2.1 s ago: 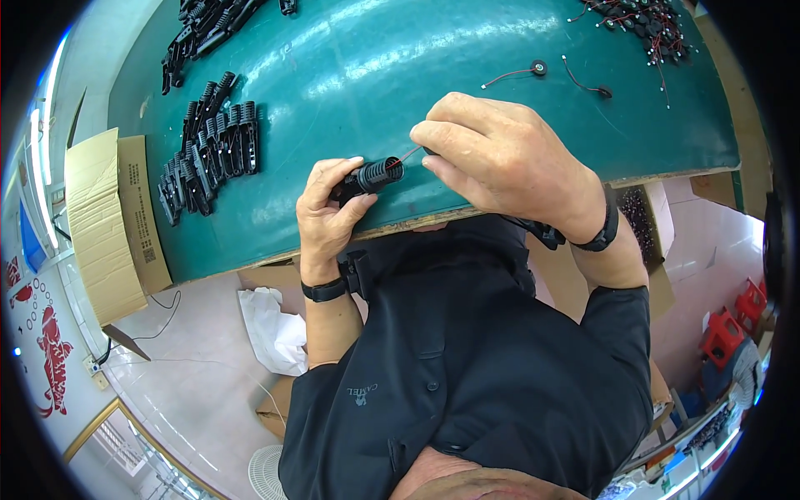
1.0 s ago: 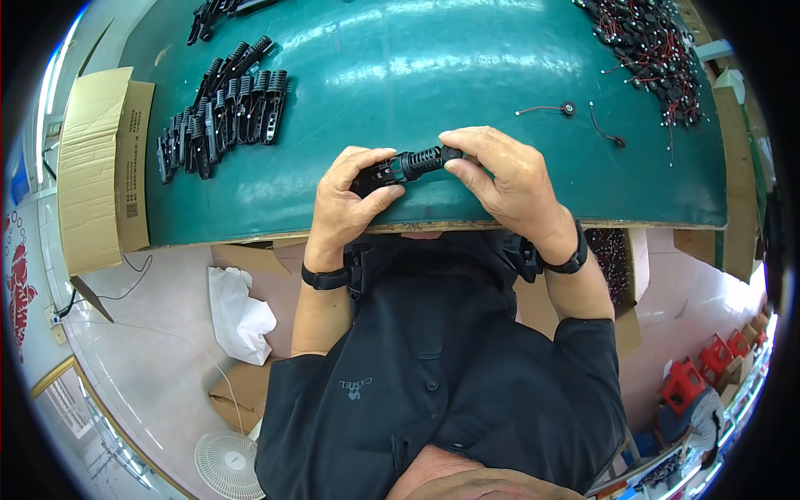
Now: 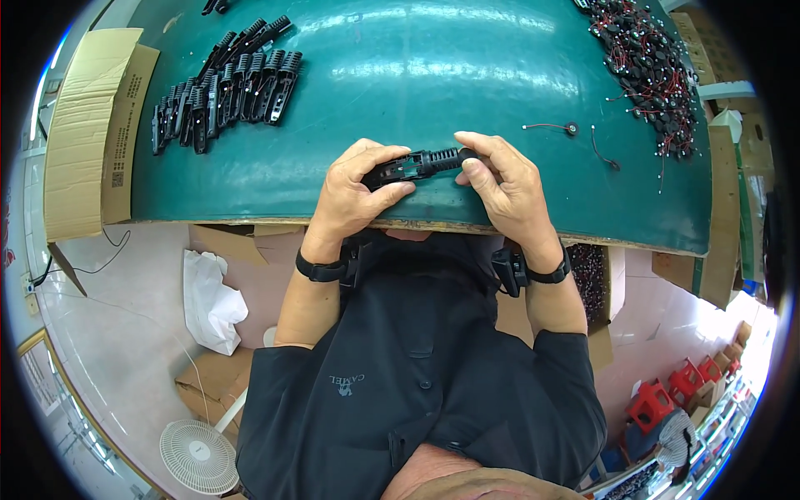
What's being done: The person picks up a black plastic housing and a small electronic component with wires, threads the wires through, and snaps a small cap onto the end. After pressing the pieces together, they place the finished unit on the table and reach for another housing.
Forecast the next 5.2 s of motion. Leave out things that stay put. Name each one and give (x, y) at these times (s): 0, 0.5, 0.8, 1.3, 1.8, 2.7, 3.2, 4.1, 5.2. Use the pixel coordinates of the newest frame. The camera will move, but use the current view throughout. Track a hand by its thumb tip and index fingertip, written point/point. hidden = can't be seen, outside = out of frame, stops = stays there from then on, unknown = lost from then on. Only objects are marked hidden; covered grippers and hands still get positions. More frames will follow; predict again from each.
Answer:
right hand: (466, 160)/(457, 142) (462, 155)/(457, 139) (464, 169)/(458, 141) (466, 169)/(461, 141) (469, 170)/(464, 145) (462, 173)/(463, 150) (459, 180)/(463, 157) (456, 167)/(454, 141) (439, 177)/(448, 141)

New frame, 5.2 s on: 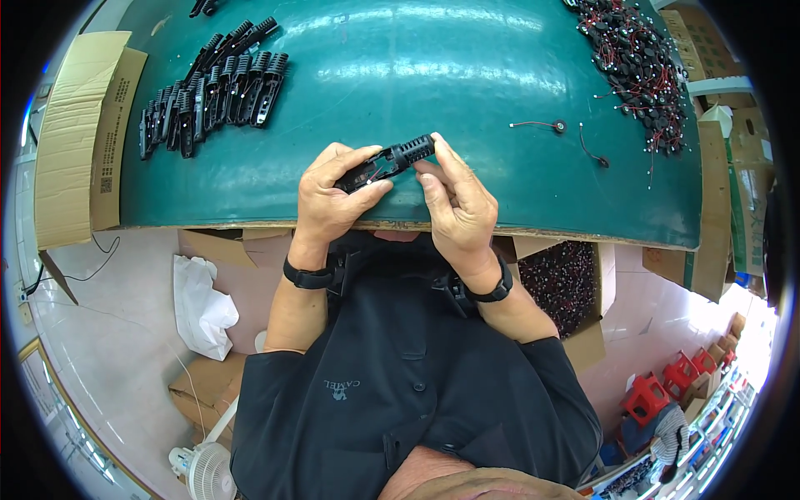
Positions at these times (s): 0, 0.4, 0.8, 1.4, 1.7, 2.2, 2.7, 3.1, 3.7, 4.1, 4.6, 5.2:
black ribbed plastic housing: (386, 164) (382, 162) (359, 158) (377, 128) (384, 124) (372, 138) (323, 157) (336, 183) (120, 161) (140, 138) stops
left hand: (387, 187)/(377, 150) (386, 184)/(377, 147) (352, 175)/(341, 143) (346, 150)/(357, 122) (345, 153)/(353, 124) (347, 147)/(354, 119) (323, 170)/(308, 136) (339, 193)/(330, 161) (144, 155)/(136, 158) (149, 149)/(144, 144) (139, 151)/(131, 143) (328, 179)/(325, 150)
right hand: (425, 177)/(435, 141) (420, 177)/(431, 140) (433, 182)/(439, 147) (422, 200)/(423, 173) (419, 203)/(420, 175) (420, 199)/(421, 176) (416, 193)/(419, 166) (384, 183)/(380, 146) (414, 179)/(410, 158) (412, 181)/(409, 162) (555, 116)/(564, 100) (593, 160)/(602, 148)

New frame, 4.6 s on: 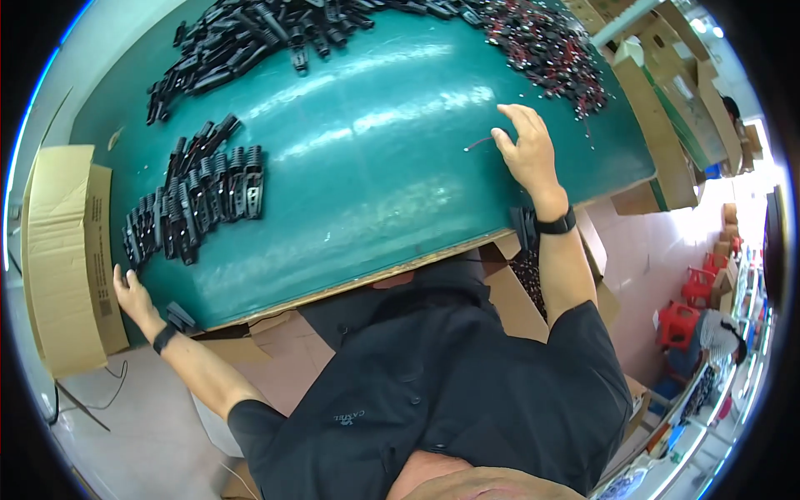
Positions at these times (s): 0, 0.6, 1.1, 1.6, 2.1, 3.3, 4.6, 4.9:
black ribbed plastic housing: (299, 54) (299, 54) (299, 54) (299, 54) (318, 120) (356, 240) (360, 257) (361, 259)
round black component with red wires: (500, 137) (500, 137) hidden hidden hidden (447, 165) (453, 229) (441, 233)
round black component with red wires: (544, 151) (542, 155) (543, 115) stops
left hand: (129, 271)/(117, 265) (332, 250)/(321, 226) (346, 242)/(335, 223) (356, 243)/(346, 229) (345, 238)/(335, 225) (370, 252)/(347, 217) (367, 270)/(352, 235) (366, 274)/(352, 237)
right hand: (495, 129)/(497, 113) (537, 150)/(541, 137) (475, 134)/(479, 115) (313, 65)/(317, 50) (341, 151)/(338, 146) (448, 159)/(440, 151) (452, 254)/(434, 224) (437, 258)/(420, 230)

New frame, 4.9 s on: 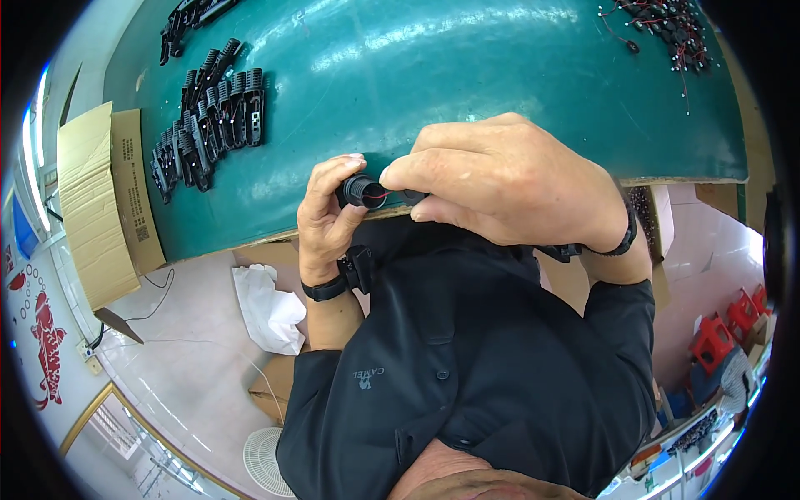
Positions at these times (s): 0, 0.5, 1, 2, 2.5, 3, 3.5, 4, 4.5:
black ribbed plastic housing: (359, 191) (360, 190) (371, 184) (375, 182) stops
round black component with red wires: (414, 194) (403, 188) (421, 160) (431, 149) (429, 149) (429, 151) (427, 149) (431, 152) (434, 153)
left hand: (371, 205)/(355, 163) (375, 206)/(358, 163) (387, 202)/(367, 161) (393, 197)/(375, 159) stops
right hand: (428, 216)/(393, 181) (413, 202)/(380, 175) (427, 173)/(404, 148) (428, 165)/(416, 143) (435, 162)/(420, 138) (436, 167)/(420, 142) (432, 162)/(418, 140) (438, 165)/(424, 140) (438, 165)/(427, 140)

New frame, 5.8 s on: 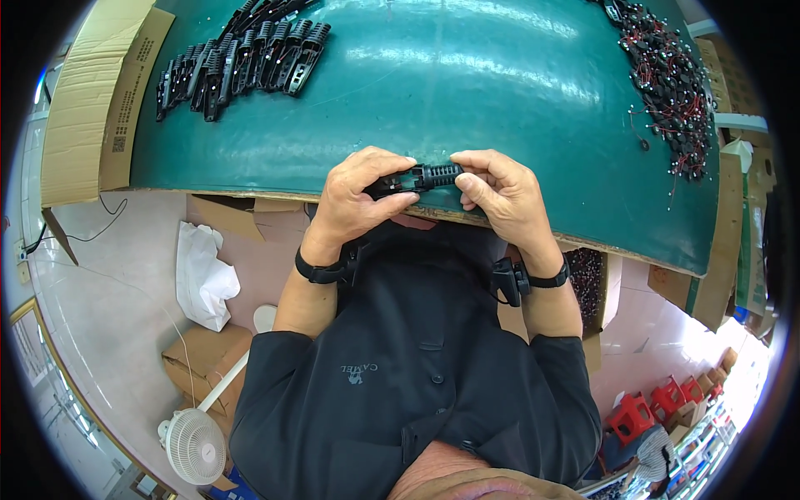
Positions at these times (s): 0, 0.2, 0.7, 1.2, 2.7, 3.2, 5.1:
right hand: (460, 174)/(455, 160) (461, 178)/(455, 161) (466, 174)/(454, 154) (463, 172)/(457, 163) (466, 179)/(462, 157) (465, 188)/(464, 163) (465, 190)/(465, 170)

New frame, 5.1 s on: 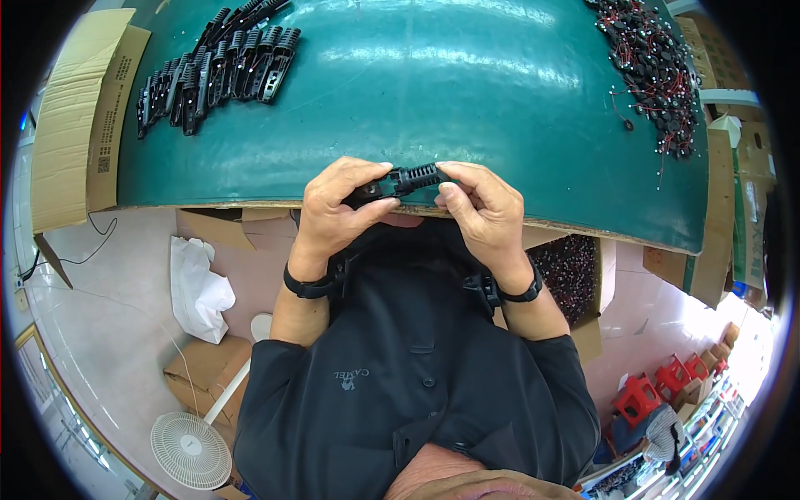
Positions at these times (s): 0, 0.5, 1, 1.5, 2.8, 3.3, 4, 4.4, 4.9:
black ribbed plastic housing: (391, 185) (396, 188) (396, 193) (395, 194) (398, 182) (333, 125) (353, 123) (350, 123) (332, 123)
left hand: (392, 203)/(388, 166) (394, 207)/(390, 171) (393, 212)/(391, 176) (393, 214)/(389, 175) (400, 203)/(392, 164) (322, 141)/(329, 109) (333, 119)/(340, 113) (331, 126)/(338, 114) (326, 149)/(326, 118)
right hand: (445, 185)/(443, 164) (441, 190)/(438, 168) (440, 192)/(441, 174) (438, 197)/(439, 173) (425, 197)/(442, 147) (439, 198)/(451, 157) (436, 204)/(441, 171) (438, 198)/(442, 168) (439, 194)/(444, 167)

